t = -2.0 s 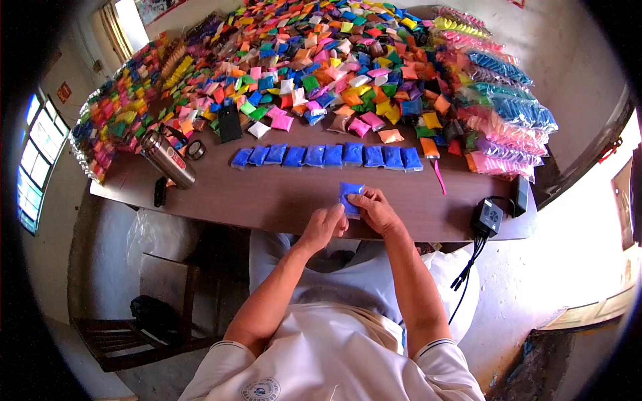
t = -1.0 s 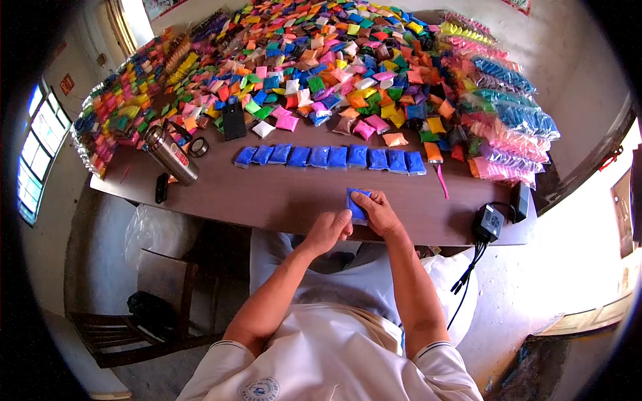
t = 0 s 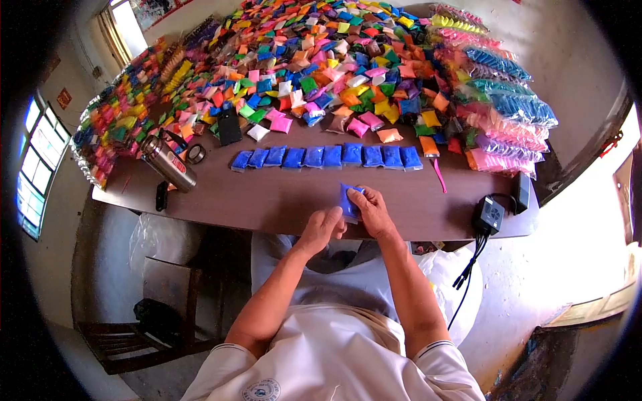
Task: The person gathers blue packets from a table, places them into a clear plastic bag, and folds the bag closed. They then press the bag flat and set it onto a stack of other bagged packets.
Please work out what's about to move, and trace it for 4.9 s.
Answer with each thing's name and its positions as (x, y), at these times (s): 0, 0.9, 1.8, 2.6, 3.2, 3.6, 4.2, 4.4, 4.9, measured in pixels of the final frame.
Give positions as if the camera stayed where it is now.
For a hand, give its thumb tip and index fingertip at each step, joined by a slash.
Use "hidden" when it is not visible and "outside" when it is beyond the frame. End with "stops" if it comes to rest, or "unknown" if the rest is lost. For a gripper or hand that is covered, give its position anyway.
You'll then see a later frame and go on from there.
blue packet: (350, 199) (344, 193) (349, 202) (351, 200) (362, 195) (436, 175) (430, 147) (437, 144) (427, 158)
left hand: (337, 208)/(338, 227) (330, 203)/(332, 223) (342, 213)/(341, 231) (341, 210)/(341, 229) (342, 213)/(340, 233) (345, 215)/(343, 234) stops
right hand: (351, 190)/(347, 198) (337, 200)/(335, 215) (346, 196)/(344, 203) (350, 193)/(343, 204) (361, 186)/(355, 190) (436, 164)/(438, 169) (431, 138)/(426, 142) (436, 134)/(433, 137) (425, 150)/(432, 154)

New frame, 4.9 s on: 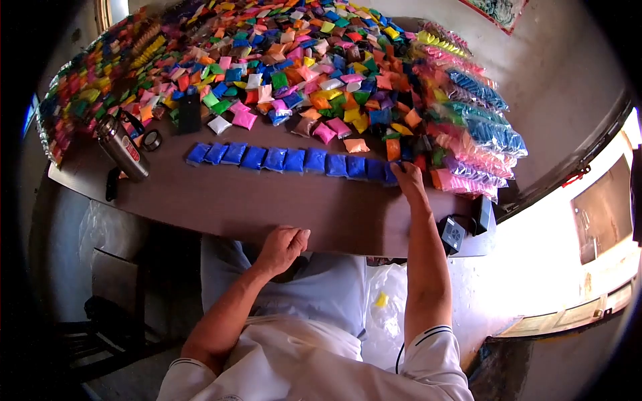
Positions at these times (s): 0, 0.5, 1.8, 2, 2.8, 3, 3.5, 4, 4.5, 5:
blue packet: hidden hidden (259, 27) (259, 27) (256, 39) (260, 37) (323, 135) (329, 171) (331, 177) (332, 168)
left hand: (307, 232)/(301, 243) (308, 234)/(303, 244) (323, 191)/(319, 214) (325, 193)/(321, 210) (327, 193)/(324, 209) (329, 199)/(325, 216) (318, 184)/(322, 201) (324, 196)/(322, 207) (328, 203)/(325, 210) (327, 196)/(316, 211)
right hand: (392, 164)/(397, 169) (394, 176)/(400, 177) (295, 84)/(296, 77) (258, 54)/(261, 52) (254, 48)/(257, 46) (266, 39)/(272, 40) (339, 147)/(336, 151) (334, 184)/(329, 184) (322, 188)/(323, 196) (329, 186)/(320, 189)

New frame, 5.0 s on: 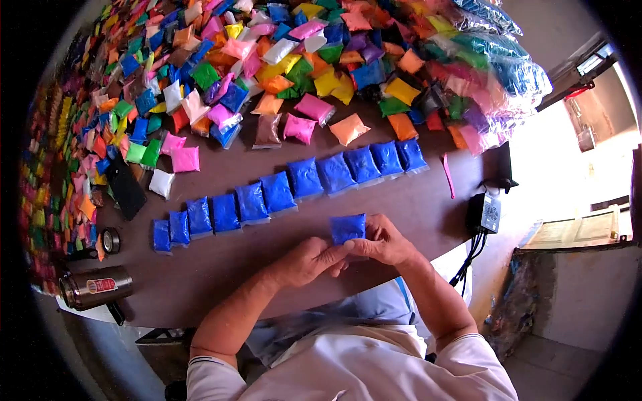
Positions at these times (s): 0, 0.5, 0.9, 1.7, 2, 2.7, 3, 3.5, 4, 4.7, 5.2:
blue packet: (348, 231) (352, 237) (354, 239) (354, 234) (351, 228) (353, 230) (356, 232) (354, 227) (447, 152) (425, 152) (430, 153)
left hand: (349, 249)/(340, 266) (348, 252)/(336, 273) (341, 248)/(343, 268) (351, 258)/(347, 265) (347, 250)/(344, 265) (346, 249)/(344, 267) (346, 254)/(345, 266) (346, 253)/(344, 267) (349, 258)/(343, 271) stops
right hand: (349, 244)/(336, 244) (373, 221)/(344, 218) (369, 242)/(349, 235) (346, 239)/(350, 235) (347, 242)/(342, 240) (351, 225)/(347, 233) (349, 236)/(345, 234) (356, 225)/(348, 227) (447, 146)/(453, 137) (412, 154)/(423, 144) (366, 162)/(374, 155)

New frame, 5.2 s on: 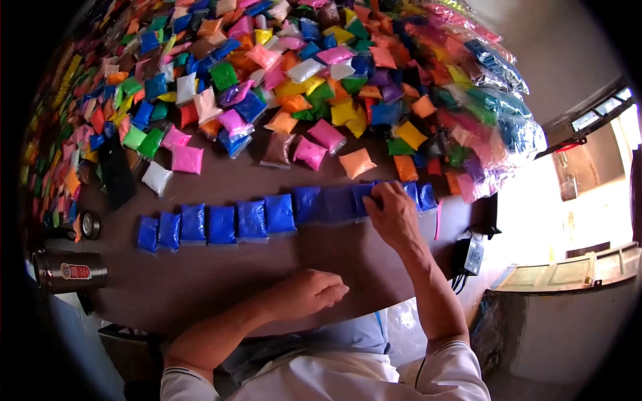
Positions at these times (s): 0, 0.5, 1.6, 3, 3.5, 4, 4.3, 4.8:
clear plastic bag: hidden hidden hidden hidden hidden hidden (413, 311) (405, 324)
left hand: (346, 292)/(336, 298) (348, 293)/(331, 295) (348, 308)/(354, 294) (348, 300)/(344, 299) stops
right hand: (371, 198)/(379, 193) (321, 197)/(329, 191) (189, 227)/(185, 210) (262, 354)/(281, 351) (386, 315)/(387, 325) (399, 326)/(408, 325) (412, 319)/(411, 322) (427, 337)/(414, 330)

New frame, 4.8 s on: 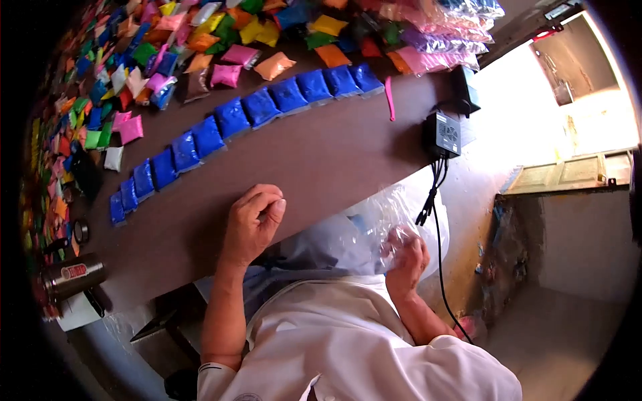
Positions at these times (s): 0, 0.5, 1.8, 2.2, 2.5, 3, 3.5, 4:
clear plastic bag: (379, 227) (343, 230) (258, 327) (255, 316) (261, 310) (248, 304) (261, 318) (260, 318)
left hand: (282, 200)/(279, 201) (235, 241)/(277, 242) (173, 341)/(205, 331) (193, 333)/(215, 321) (197, 347)/(218, 333) (188, 325)/(210, 329) (215, 322)/(233, 326) (195, 319)/(226, 319)
right hand: (411, 239)/(393, 233) (401, 219)/(350, 202) (337, 287)/(302, 269) (328, 280)/(302, 242) (340, 238)/(322, 215) (335, 296)/(309, 211) (296, 322)/(280, 306) (306, 256)/(325, 247)

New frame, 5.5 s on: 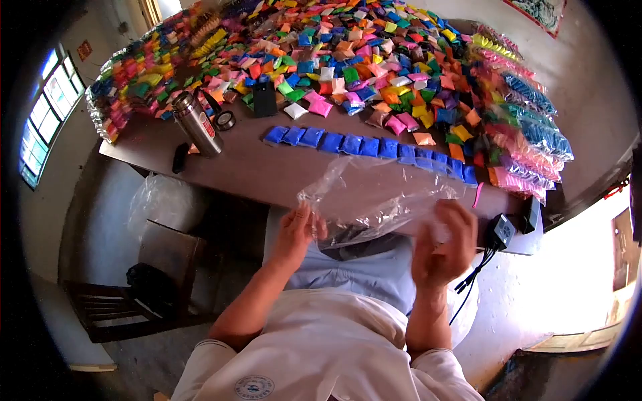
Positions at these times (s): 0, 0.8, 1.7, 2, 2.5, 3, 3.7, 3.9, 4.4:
clear plastic bag: (373, 200) (380, 200) (390, 194) (389, 195) (391, 197) (392, 208) (388, 198) (385, 200) (368, 201)
left hand: (303, 203)/(315, 218) (316, 204)/(333, 214) (324, 211)/(331, 219) (326, 213)/(331, 223) (326, 209)/(328, 224) (329, 218)/(334, 227) (324, 216)/(330, 219) (325, 216)/(332, 217) (310, 210)/(322, 221)
right hand: (422, 222)/(437, 208) (329, 232)/(342, 216) (348, 239)/(347, 228) (350, 240)/(348, 229) (346, 238)/(347, 230) (346, 238)/(340, 226) (342, 244)/(335, 233) (341, 241)/(330, 230) (366, 233)/(366, 223)

